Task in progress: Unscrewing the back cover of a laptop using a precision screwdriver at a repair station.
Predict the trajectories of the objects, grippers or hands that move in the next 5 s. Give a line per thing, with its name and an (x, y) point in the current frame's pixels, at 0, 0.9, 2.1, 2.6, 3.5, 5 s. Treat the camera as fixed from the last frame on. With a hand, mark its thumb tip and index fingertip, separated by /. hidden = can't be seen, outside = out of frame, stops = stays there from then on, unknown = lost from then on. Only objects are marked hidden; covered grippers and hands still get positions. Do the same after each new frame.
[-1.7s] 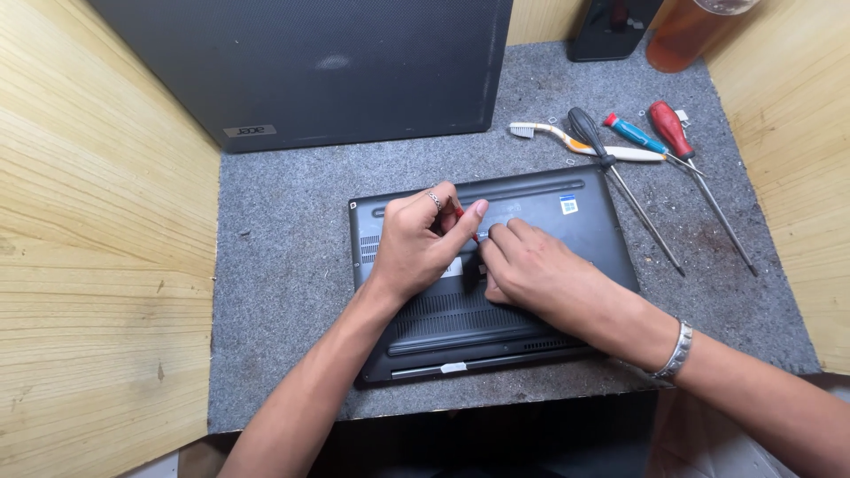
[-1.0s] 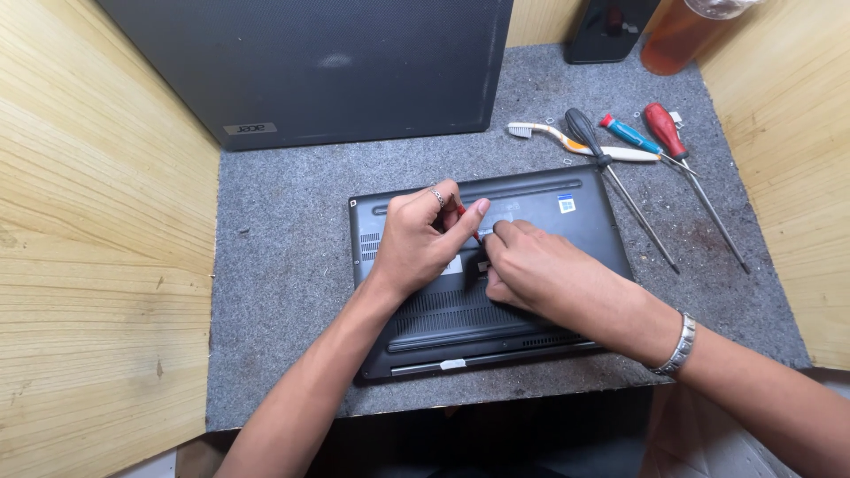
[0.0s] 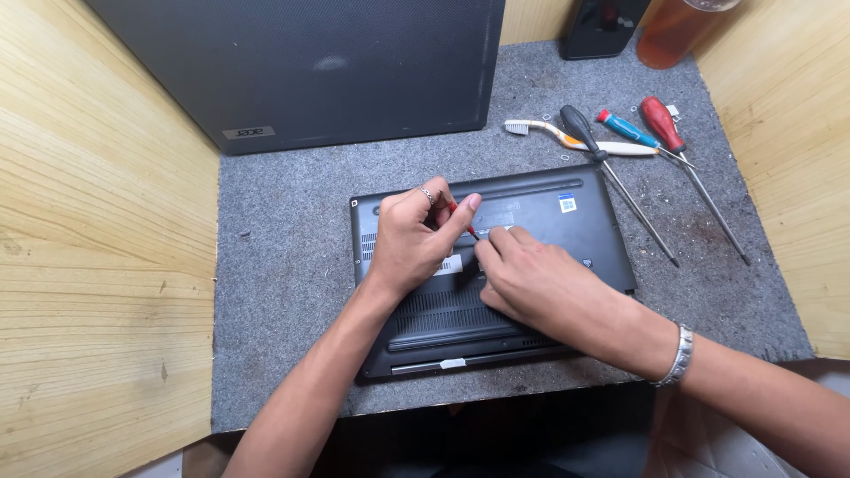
thin red precision screwdriver: (457, 211) (495, 231) (491, 236) (491, 233) (492, 234) (499, 232)
left hand: (474, 196)/(449, 225) (503, 233)/(493, 242) (503, 222)/(504, 221) (500, 220)/(500, 225) (500, 224)/(501, 227) (508, 239)/(507, 236)
right hand: (490, 280)/(501, 271) (500, 283)/(500, 258) (498, 253)/(494, 248) (506, 250)/(497, 245) (510, 248)/(500, 245) (501, 252)/(505, 259)

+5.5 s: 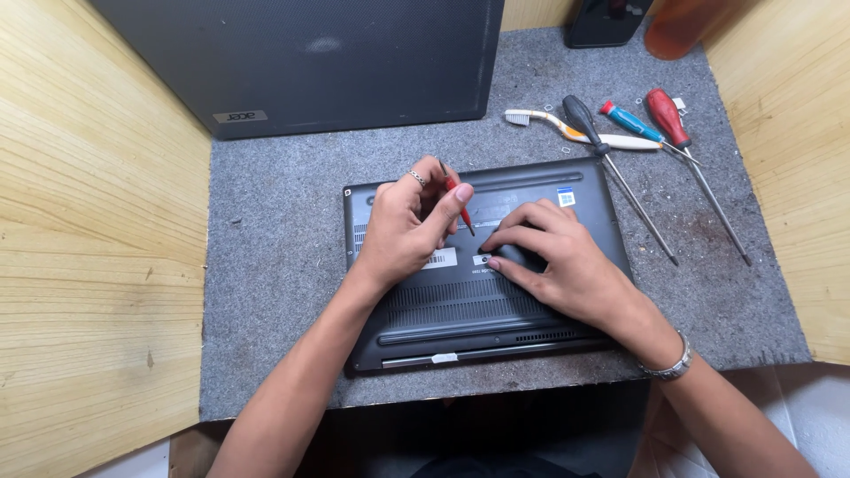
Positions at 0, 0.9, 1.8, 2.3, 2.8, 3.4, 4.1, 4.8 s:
thin red precision screwdriver: (456, 195) (440, 182) (442, 182) (441, 182) (442, 184) (471, 213) (452, 208) (454, 179)
left hand: (467, 189)/(463, 201) (450, 175)/(445, 188) (453, 174)/(446, 187) (452, 175)/(448, 187) (453, 177)/(450, 189) (479, 211)/(470, 219) (467, 192)/(455, 209) (542, 149)/(536, 144)
right hand: (493, 259)/(486, 248) (490, 253)/(500, 234) (492, 271)/(486, 239) (499, 250)/(498, 239) (500, 297)/(484, 264) (498, 277)/(494, 240) (494, 281)/(503, 251) (498, 275)/(503, 235)

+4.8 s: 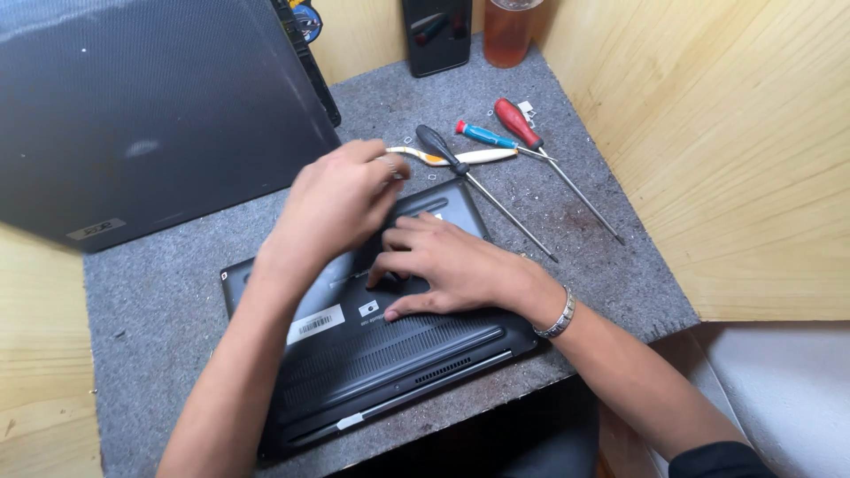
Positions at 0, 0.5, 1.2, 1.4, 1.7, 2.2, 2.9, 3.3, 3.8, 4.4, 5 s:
thin red precision screwdriver: (324, 235) (326, 215) stops
teal screwdriver with red cap: (501, 141) (515, 148) (299, 284) (299, 280) (307, 283) stops
left hand: (397, 187)/(392, 182) (486, 150)/(500, 139) (318, 285)/(297, 282) (315, 276)/(295, 278) (327, 279)/(307, 279) (327, 276)/(310, 288) (327, 278)/(307, 275) stops
right hand: (379, 322)/(378, 280) (390, 322)/(375, 278) (390, 335)/(348, 278) stops

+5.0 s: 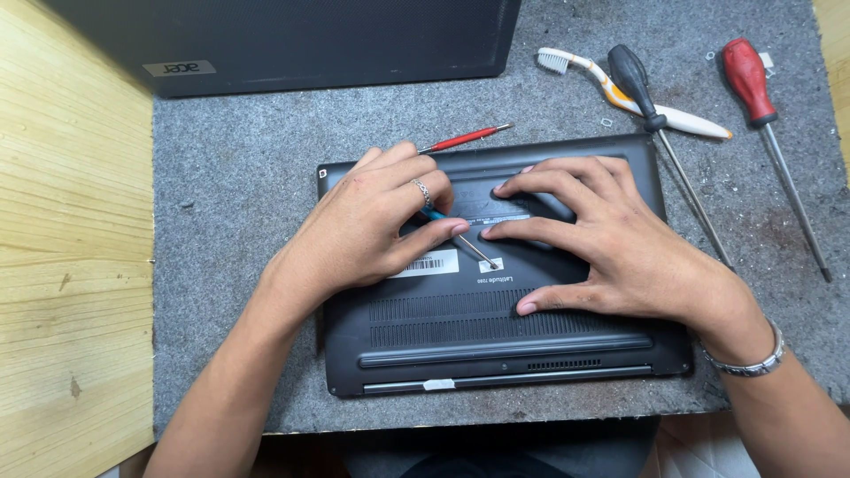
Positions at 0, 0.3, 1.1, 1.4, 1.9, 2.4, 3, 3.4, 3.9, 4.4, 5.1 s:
teal screwdriver with red cap: (445, 226) (451, 231) (448, 231) (446, 227) (445, 226) (478, 229) (517, 237) (355, 247) (504, 148) (725, 166) (723, 168)
left hand: (465, 228)/(439, 216) (468, 232)/(444, 220) (465, 233)/(441, 217) (464, 230)/(438, 212) (465, 234)/(440, 213) (473, 230)/(449, 241) (527, 261)/(562, 213) (325, 215)/(325, 181) (490, 170)/(460, 143) (737, 152)/(757, 132) (451, 141)/(453, 125)
right hand: (519, 312)/(487, 234) (519, 313)/(485, 235) (520, 314)/(486, 235) (519, 315)/(487, 234) (520, 311)/(488, 233) (522, 258)/(496, 232) (514, 263)/(500, 242) (496, 330)/(447, 258) (489, 305)/(476, 261) (502, 329)/(495, 287) (513, 268)/(488, 255)

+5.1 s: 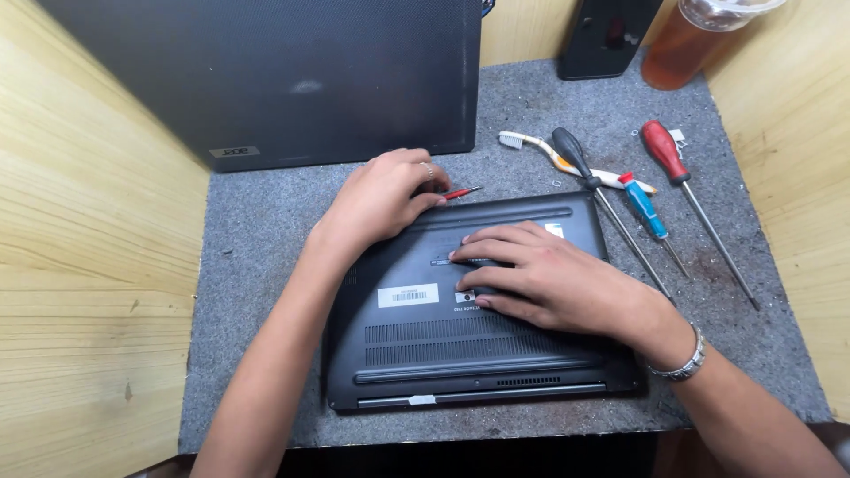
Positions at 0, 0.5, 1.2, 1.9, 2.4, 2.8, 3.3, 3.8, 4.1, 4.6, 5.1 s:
thin red precision screwdriver: (442, 198) (396, 183) (298, 336) (274, 404) (288, 407) (284, 419) (279, 403) (283, 395) (284, 395) (342, 395) (436, 370)
left hand: (435, 202)/(437, 190) (404, 193)/(402, 180) (288, 326)/(292, 323) (272, 392)/(287, 396) (311, 403)/(300, 400) (310, 414)/(294, 415) (316, 399)/(283, 411) (301, 390)/(285, 393) (300, 397)/(305, 379) (350, 387)/(346, 389) (459, 370)/(444, 369)
right hand: (479, 298)/(460, 288) (480, 297)/(462, 288) (476, 307)/(452, 289) (327, 387)/(315, 368) (326, 404)/(320, 395) (308, 422)/(310, 403) (307, 421)/(300, 403) (301, 411)/(303, 396) (317, 388)/(310, 404) (430, 352)/(406, 344) (496, 367)/(468, 360)

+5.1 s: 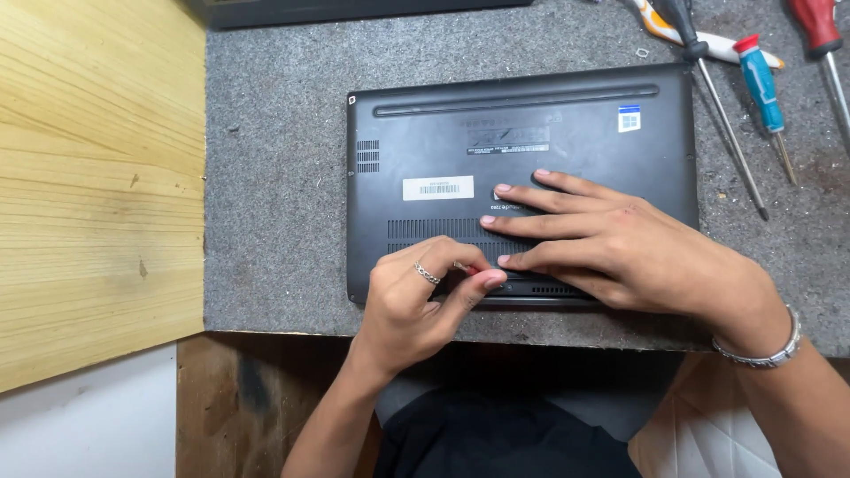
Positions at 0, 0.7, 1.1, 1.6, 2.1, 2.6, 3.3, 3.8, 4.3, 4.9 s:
thin red precision screwdriver: (473, 272) (482, 276) (470, 279) (663, 279) (685, 277) (683, 274) (698, 103) (699, 103) (708, 114) (750, 141)
left hand: (499, 274)/(481, 272) (504, 277)/(489, 277) (497, 280)/(483, 278) (688, 290)/(671, 280) (700, 275)/(684, 269) (694, 269)/(677, 267) (724, 92)/(700, 99) (720, 106)/(700, 103) (727, 123)/(708, 118) (764, 153)/(724, 145)
right hand: (539, 274)/(507, 265) (540, 273)/(514, 265) (606, 238)/(585, 227) (696, 255)/(661, 236) (696, 256)/(655, 247) (704, 249)/(661, 240) (704, 247)/(696, 216) (708, 247)/(698, 216) stops

